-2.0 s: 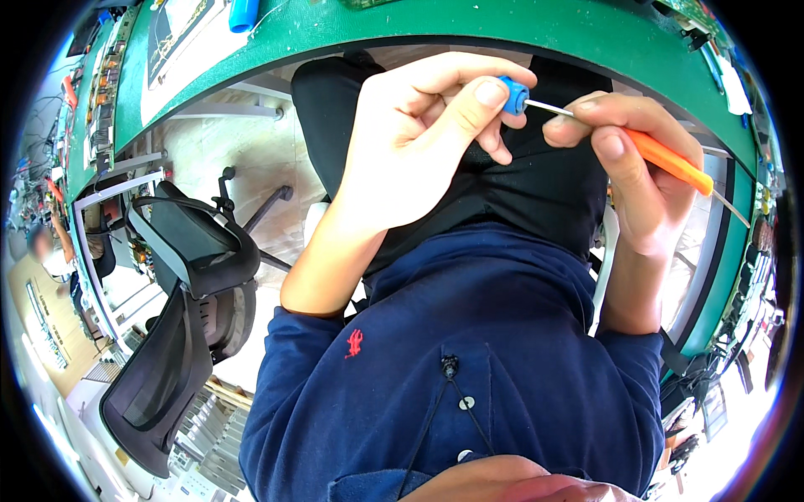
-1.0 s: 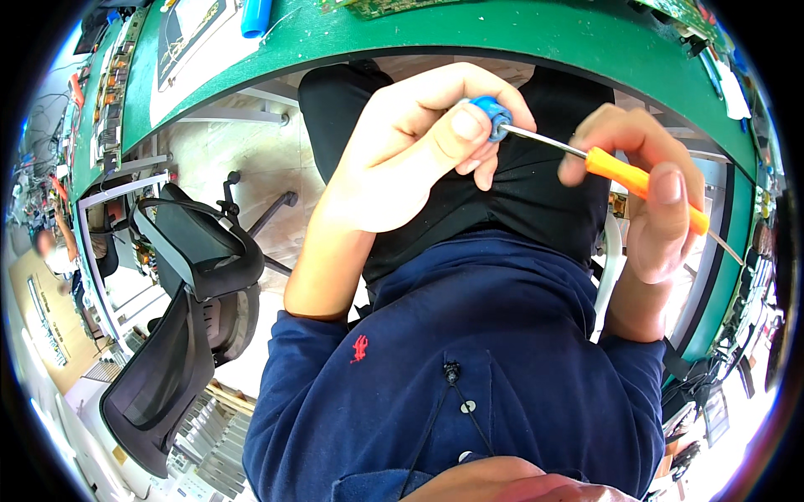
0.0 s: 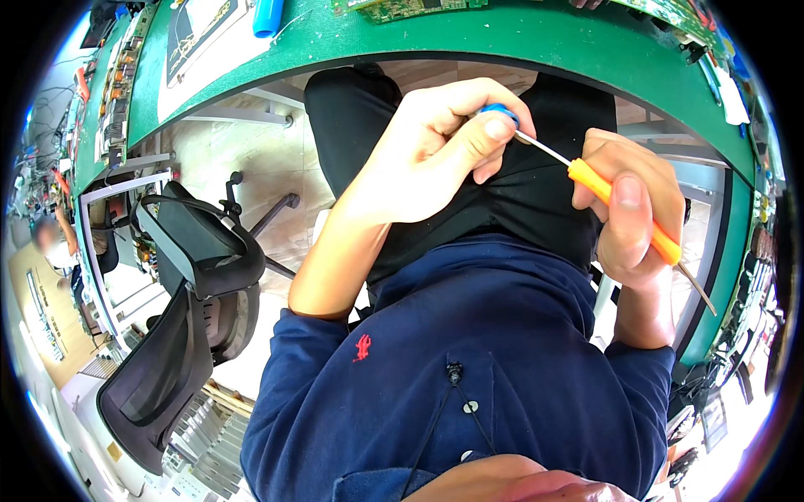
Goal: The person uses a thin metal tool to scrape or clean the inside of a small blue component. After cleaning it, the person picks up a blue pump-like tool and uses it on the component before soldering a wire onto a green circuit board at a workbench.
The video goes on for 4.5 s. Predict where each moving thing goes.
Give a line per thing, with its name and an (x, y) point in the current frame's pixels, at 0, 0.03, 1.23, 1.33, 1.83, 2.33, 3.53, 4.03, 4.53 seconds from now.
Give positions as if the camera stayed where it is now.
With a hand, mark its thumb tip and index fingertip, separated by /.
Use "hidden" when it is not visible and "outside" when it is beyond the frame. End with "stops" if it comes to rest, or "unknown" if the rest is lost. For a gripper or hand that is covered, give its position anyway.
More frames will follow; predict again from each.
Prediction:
small blue pump nozzle cap: (502, 115) (503, 114) (499, 116) (495, 113) (470, 91) (484, 110) (494, 110) (486, 112) (480, 118)
orange-handled double-ended metal tool: (627, 210) (627, 208) (621, 230) (651, 245) (658, 226) (655, 228) (633, 217) (629, 197) (648, 204)
left hand: (515, 118)/(527, 131) (515, 118)/(527, 131) (496, 109)/(507, 105) (449, 69)/(467, 73) (427, 70)/(504, 80) (442, 94)/(520, 105) (483, 111)/(532, 96) (490, 119)/(508, 114) (458, 103)/(505, 123)
right hand: (609, 182)/(598, 191) (609, 181)/(598, 190) (628, 217)/(607, 209) (646, 227)/(621, 216) (682, 218)/(620, 206) (682, 211)/(611, 210) (641, 188)/(584, 199) (623, 163)/(590, 191) (664, 168)/(611, 203)

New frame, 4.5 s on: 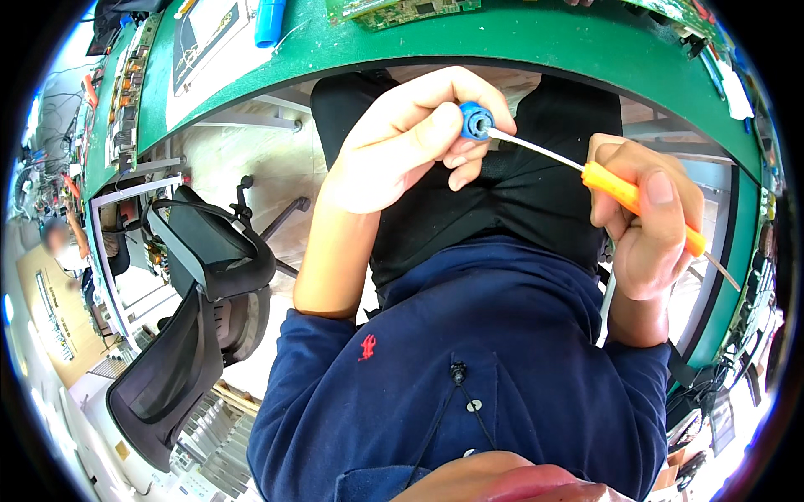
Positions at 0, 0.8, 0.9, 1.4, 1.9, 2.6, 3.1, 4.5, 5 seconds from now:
small blue pump nozzle cap: (474, 122) (491, 133) (494, 133) (506, 130) (516, 142) (477, 99) (492, 123) (508, 151) (512, 135)
orange-handled double-ended metal tool: (646, 205) (646, 214) (645, 211) (639, 197) (642, 197) (684, 188) (659, 197) (647, 196) (627, 199)
left hand: (449, 109)/(500, 126) (465, 117)/(519, 137) (473, 123)/(525, 135) (506, 131)/(534, 130) (520, 144)/(531, 147) (455, 95)/(503, 87) (469, 114)/(521, 113) (506, 155)/(531, 140) (506, 139)/(532, 128)
right hand: (661, 167)/(610, 204) (653, 183)/(604, 201) (649, 179)/(598, 192) (635, 162)/(596, 168) (632, 162)/(606, 180) (693, 151)/(643, 171) (662, 170)/(621, 193) (633, 164)/(612, 196) (609, 161)/(611, 183)

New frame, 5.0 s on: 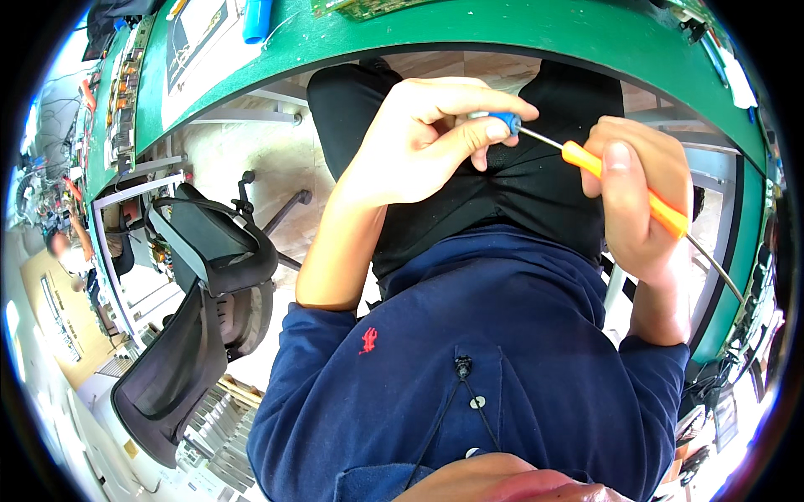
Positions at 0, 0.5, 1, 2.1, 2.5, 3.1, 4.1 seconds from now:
small blue pump nozzle cap: (505, 122) (469, 75) (476, 86) (496, 114) (506, 113) (516, 118) (481, 84)
orange-handled double-ended metal tool: (627, 187) (672, 161) (678, 168) (690, 166) (695, 116) (638, 94) hidden
left hand: (499, 126)/(526, 114) (466, 87)/(487, 50) (471, 98)/(497, 61) (492, 119)/(510, 102) (508, 126)/(524, 104) (524, 129)/(532, 112) (504, 81)/(510, 76)
right hand: (607, 147)/(610, 171) (677, 128)/(632, 144) (696, 147)/(630, 133) (686, 135)/(661, 59) (711, 113)/(726, 73) (642, 90)/(681, 50) unknown

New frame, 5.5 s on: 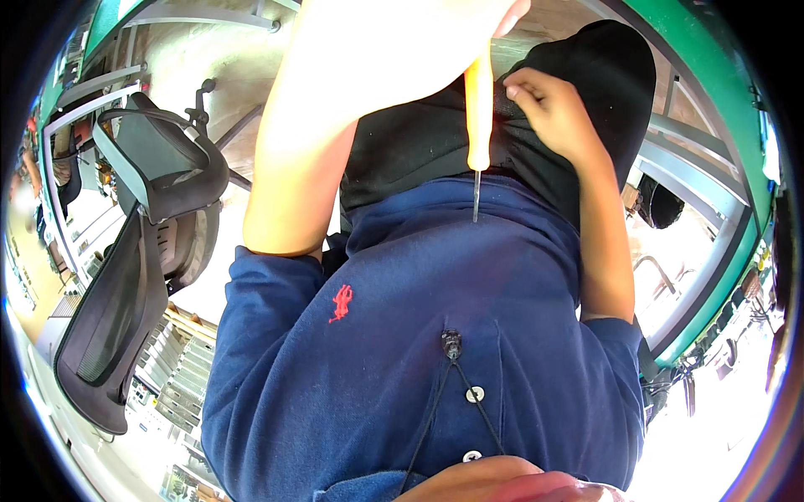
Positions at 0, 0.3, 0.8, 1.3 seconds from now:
orange-handled double-ended metal tool: (479, 107) (484, 100) (468, 97) (448, 94)
right hand: (515, 88)/(507, 87) (491, 118)/(484, 118) (494, 118)/(488, 115) (477, 114)/(477, 115)

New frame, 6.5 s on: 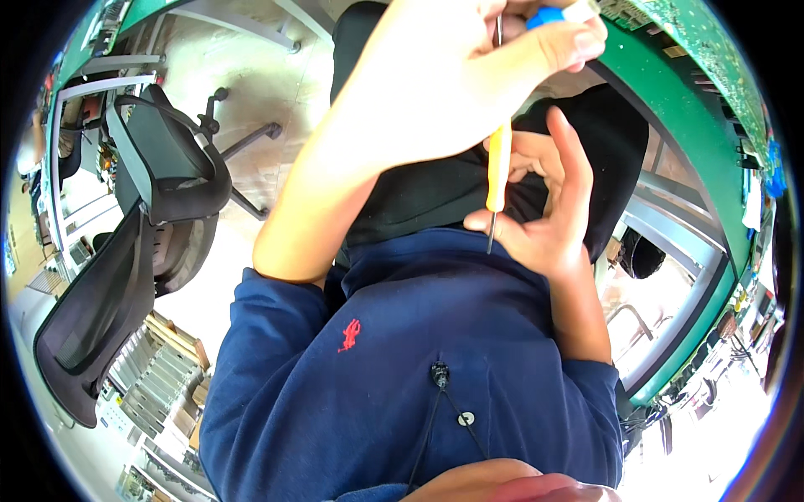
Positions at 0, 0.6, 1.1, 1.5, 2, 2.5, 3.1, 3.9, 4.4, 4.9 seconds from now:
small blue pump nozzle cap: (550, 16) (591, 52) (602, 53) outside outside outside outside hidden hidden hidden
orange-handled double-ended metal tool: (500, 156) (602, 191) (609, 186) (642, 214) (664, 207) (728, 250) (738, 208) (754, 205) stops
left hand: (599, 31)/(597, 32) (611, 70)/(611, 30) (615, 70)/(614, 23) outside outside outside outside unknown
right hand: (470, 204)/(511, 120) (587, 239)/(586, 206) (595, 235)/(594, 203) (619, 278)/(624, 232) (645, 271)/(649, 224) (714, 280)/(725, 249) (729, 213)/(738, 200) (732, 162)/(751, 133) unknown

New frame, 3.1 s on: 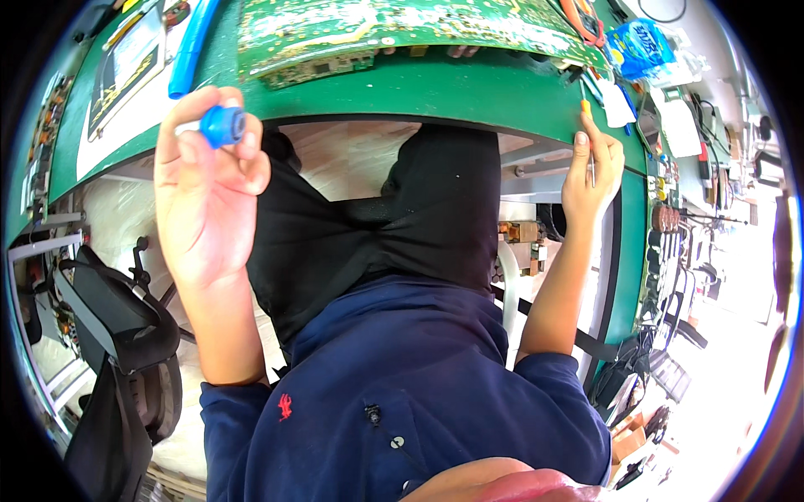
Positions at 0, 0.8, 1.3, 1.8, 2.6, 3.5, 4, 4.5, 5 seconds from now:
small blue pump nozzle cap: (222, 125) (95, 118) (87, 122) (102, 112) (96, 118) hidden hidden (227, 125) (351, 167)
orange-handled double-ended metal tool: (588, 123) (558, 112) (558, 112) (558, 112) (558, 112) hidden hidden hidden hidden
blue desoldering pump body: (197, 35) (197, 35) (223, 28) outside outside (492, 121) (531, 180) (504, 195) (589, 113)
left hand: (170, 145)/(209, 91) (96, 139)/(88, 132) (83, 139)/(84, 106) (104, 129)/(100, 100) (99, 139)/(91, 106) (148, 136)/(147, 86) (146, 129)/(146, 75) (220, 154)/(221, 102) (337, 186)/(343, 142)
right hand: (584, 135)/(587, 117) (493, 102)/(498, 60) (177, 26)/outside outside outside (489, 94)/(512, 26) (665, 193)/(681, 137) (601, 207)/(613, 141) (744, 142)/(711, 95)

